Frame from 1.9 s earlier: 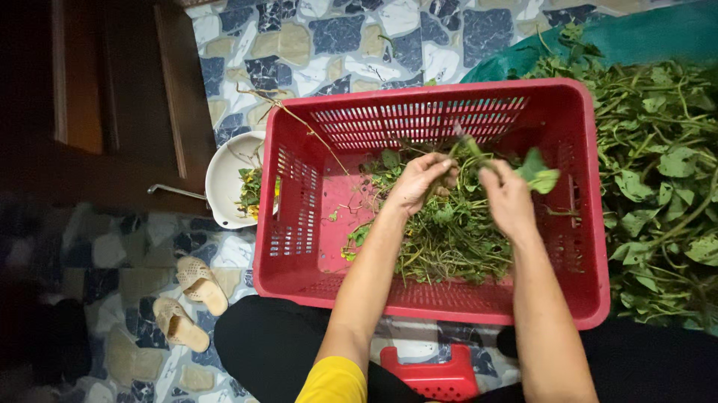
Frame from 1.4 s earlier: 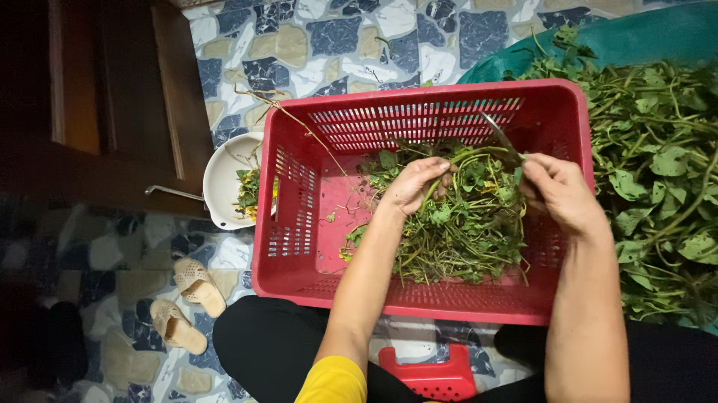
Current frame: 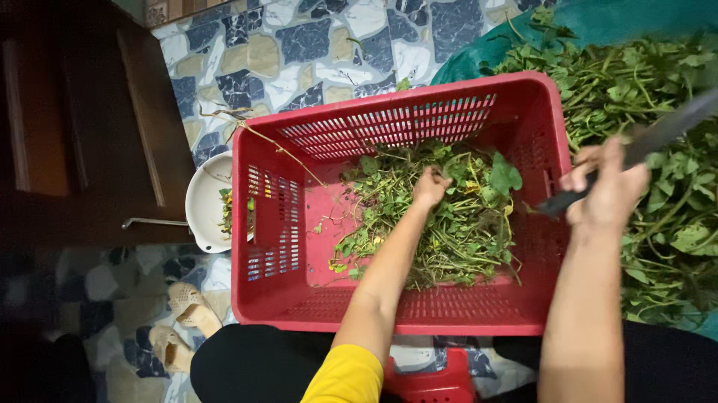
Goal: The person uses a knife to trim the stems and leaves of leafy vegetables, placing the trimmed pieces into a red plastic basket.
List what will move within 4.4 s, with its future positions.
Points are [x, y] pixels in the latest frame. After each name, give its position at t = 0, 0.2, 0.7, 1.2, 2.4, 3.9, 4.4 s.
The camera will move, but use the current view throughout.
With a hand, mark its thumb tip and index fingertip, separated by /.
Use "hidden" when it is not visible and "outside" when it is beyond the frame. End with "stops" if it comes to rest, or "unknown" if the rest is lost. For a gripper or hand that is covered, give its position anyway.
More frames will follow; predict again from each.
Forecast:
black-handled knife: [634, 151] [580, 161] [564, 156] [505, 156] [460, 178] [617, 155] [533, 178]
long bent green vine stem: [462, 179] [466, 139] [442, 155] [449, 189] [424, 166] [563, 136] hidden
left hand: [451, 180]/[438, 170] [451, 153]/[448, 146] [431, 166]/[437, 158] [439, 184]/[447, 179] [412, 182]/[418, 171] [442, 191]/[444, 181] [459, 215]/[462, 209]
right hand: [630, 132]/[619, 145] [562, 156]/[554, 150] [525, 170]/[526, 159] [477, 177]/[479, 176] [472, 182]/[470, 157] [645, 131]/[612, 157] [545, 170]/[521, 161]

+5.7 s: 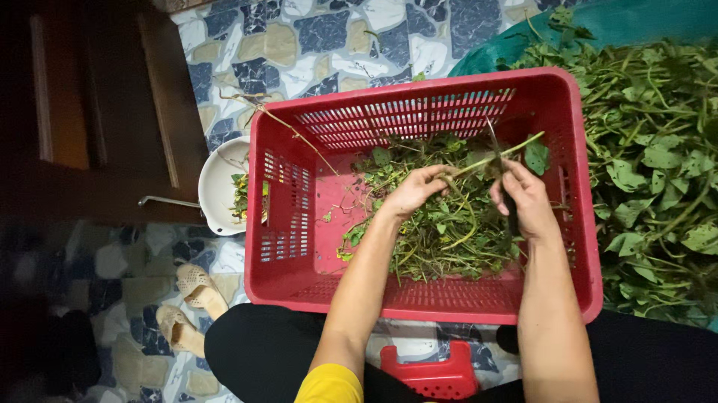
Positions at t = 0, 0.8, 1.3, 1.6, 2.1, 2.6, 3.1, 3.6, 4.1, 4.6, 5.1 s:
black-handled knife: [503, 179] [505, 165] [454, 191] [473, 183] [473, 167] [464, 176] [456, 184] [538, 191] [511, 176] [699, 176] [560, 183]
long pale green stalk: [488, 160] [447, 148] [466, 174] [462, 177] [481, 176] [453, 163] [457, 175] [441, 152] [505, 152] hidden hidden
left hand: [445, 182]/[458, 172] [409, 163]/[420, 158] [435, 177]/[448, 178] [434, 175]/[447, 173] [448, 181]/[459, 181] [440, 163]/[450, 158] [443, 167]/[452, 170] [434, 158]/[443, 152] [498, 174]/[498, 149] [557, 153]/[565, 136] [466, 191]/[466, 185]
right hand: [502, 174]/[495, 157] [503, 171]/[500, 164] [463, 205]/[486, 158] [482, 192]/[479, 177] [493, 181]/[492, 167] [473, 200]/[484, 160] [465, 202]/[473, 185] [547, 149]/[530, 162] [511, 163]/[499, 177] outside/[696, 130] [570, 168]/[556, 163]

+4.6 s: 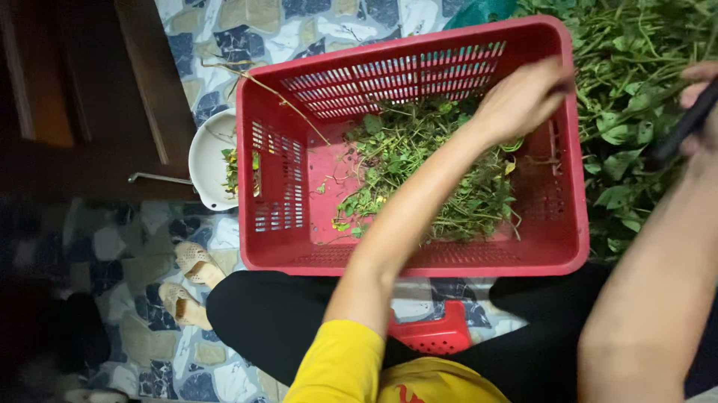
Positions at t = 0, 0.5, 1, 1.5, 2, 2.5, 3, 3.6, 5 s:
black-handled knife: [693, 118] [550, 132] [510, 103] [499, 135] [519, 131] [503, 121] [503, 86] [498, 110] [497, 108]
leafy green vine sprig: hidden [486, 130] [510, 88] [488, 96] [454, 96] [471, 92] [476, 116] [471, 131] [489, 108]
left hand: [548, 103]/[556, 85] [458, 152]/[458, 146] [482, 117]/[487, 112] [470, 141]/[472, 130] [448, 136]/[450, 121] [449, 144]/[451, 128] [444, 145]/[450, 132] [435, 132]/[458, 133] [456, 115]/[474, 109]
right hand: outside/[692, 69] [559, 115]/[545, 111] [522, 116]/[513, 88] [504, 124]/[484, 117] [521, 128]/[509, 117] [506, 128]/[506, 100] [512, 108]/[519, 83] [512, 103]/[493, 114] [512, 123]/[508, 111]

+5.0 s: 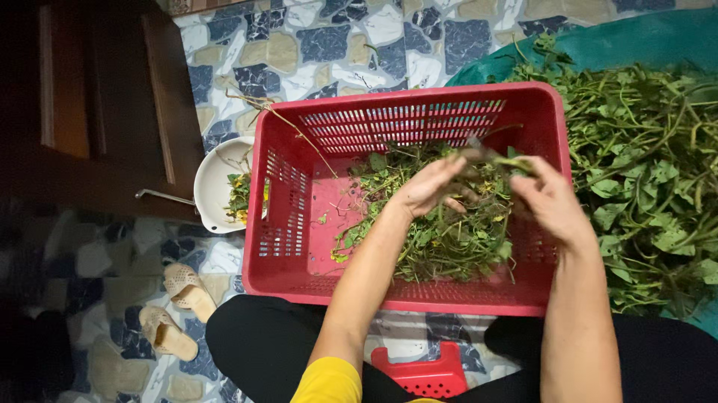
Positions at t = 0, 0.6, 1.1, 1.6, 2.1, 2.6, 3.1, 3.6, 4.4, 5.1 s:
black-handled knife: [496, 163] [633, 111] [504, 156] [709, 141] [589, 173] [548, 156] [471, 164] [530, 142] [471, 158] [450, 205]
leafy green vine sprig: [488, 162] [494, 148] [502, 148] [614, 88] hidden hidden hidden hidden hidden hidden
thick branched vine stem: hidden hidden hidden hidden hidden [465, 157] [454, 198] [453, 201] [448, 197] [412, 166]
left hand: [458, 166]/[473, 162] [467, 166]/[479, 166] [476, 163]/[483, 162] [602, 111]/[600, 80] [515, 232]/[507, 223] [473, 127]/[477, 124] [459, 172]/[468, 167] [451, 189]/[458, 189] [451, 181]/[459, 181] [405, 154]/[406, 151]
right hand: [510, 177]/[505, 167] [629, 118]/[710, 91] [522, 166]/[520, 153] outside [596, 166]/[591, 148] [553, 169]/[546, 145] [475, 185]/[491, 140] [514, 156]/[519, 139] [474, 174]/[486, 149] [452, 202]/[451, 184]

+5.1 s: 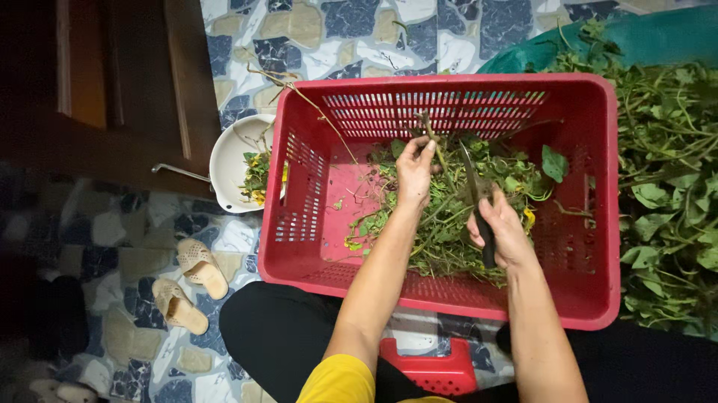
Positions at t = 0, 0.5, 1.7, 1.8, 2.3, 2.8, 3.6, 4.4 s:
black-handled knife: [477, 201] [491, 192] [533, 173] [511, 178] [467, 172] [478, 159] [483, 186] [528, 160]
thick branched vine stem: [438, 157] [483, 152] [451, 139] [456, 137] [467, 150] [473, 156] [477, 164] [475, 151]
left hand: [432, 144]/[433, 140] [473, 185]/[468, 178] [442, 150]/[432, 143] [444, 152]/[434, 141] [460, 159]/[468, 152] [476, 173]/[475, 155] [474, 175]/[474, 164] [456, 162]/[458, 154]
right hand: [480, 199]/[479, 179] [495, 191]/[485, 192] [532, 178]/[535, 182] [515, 186]/[536, 176] [475, 195]/[494, 152] [484, 183]/[495, 152] [490, 195]/[498, 159] [528, 182]/[558, 149]

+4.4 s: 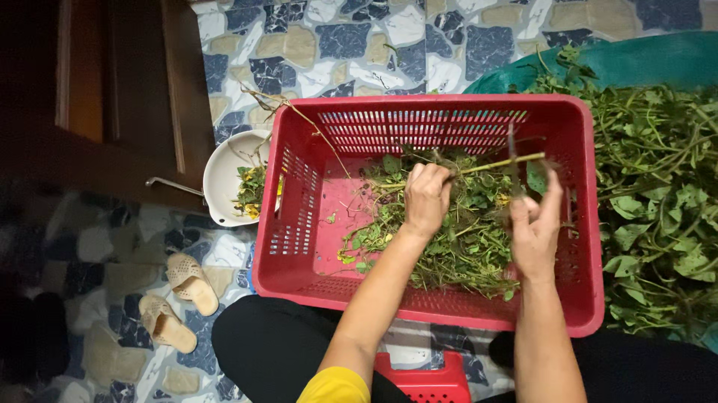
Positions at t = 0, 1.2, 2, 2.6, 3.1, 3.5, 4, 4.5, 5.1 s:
black-handled knife: [515, 179] [529, 173] [468, 193] [471, 183] [560, 157] [555, 163] [548, 172] outside [643, 190]
thick branched vine stem: [466, 170] [440, 160] [466, 176] [455, 159] [507, 190] [534, 182] [548, 186] outside hidden
short green stem piece: [557, 228] [557, 228] [557, 228] [557, 228] hidden hidden hidden hidden [540, 226]
left hand: [448, 180]/[450, 173] [439, 172]/[436, 169] [454, 188]/[455, 184] [444, 180]/[443, 174] [492, 207]/[489, 200] [497, 195]/[505, 181] [533, 194]/[534, 184] [716, 123]/outside [525, 232]/[530, 208]
right hand: [516, 199]/[541, 169] [530, 193]/[542, 167] [480, 205]/[477, 176] [477, 206]/[482, 181] [559, 174]/[562, 165] [574, 199]/[602, 155] [565, 197]/[570, 189] outside [648, 182]/[647, 175]

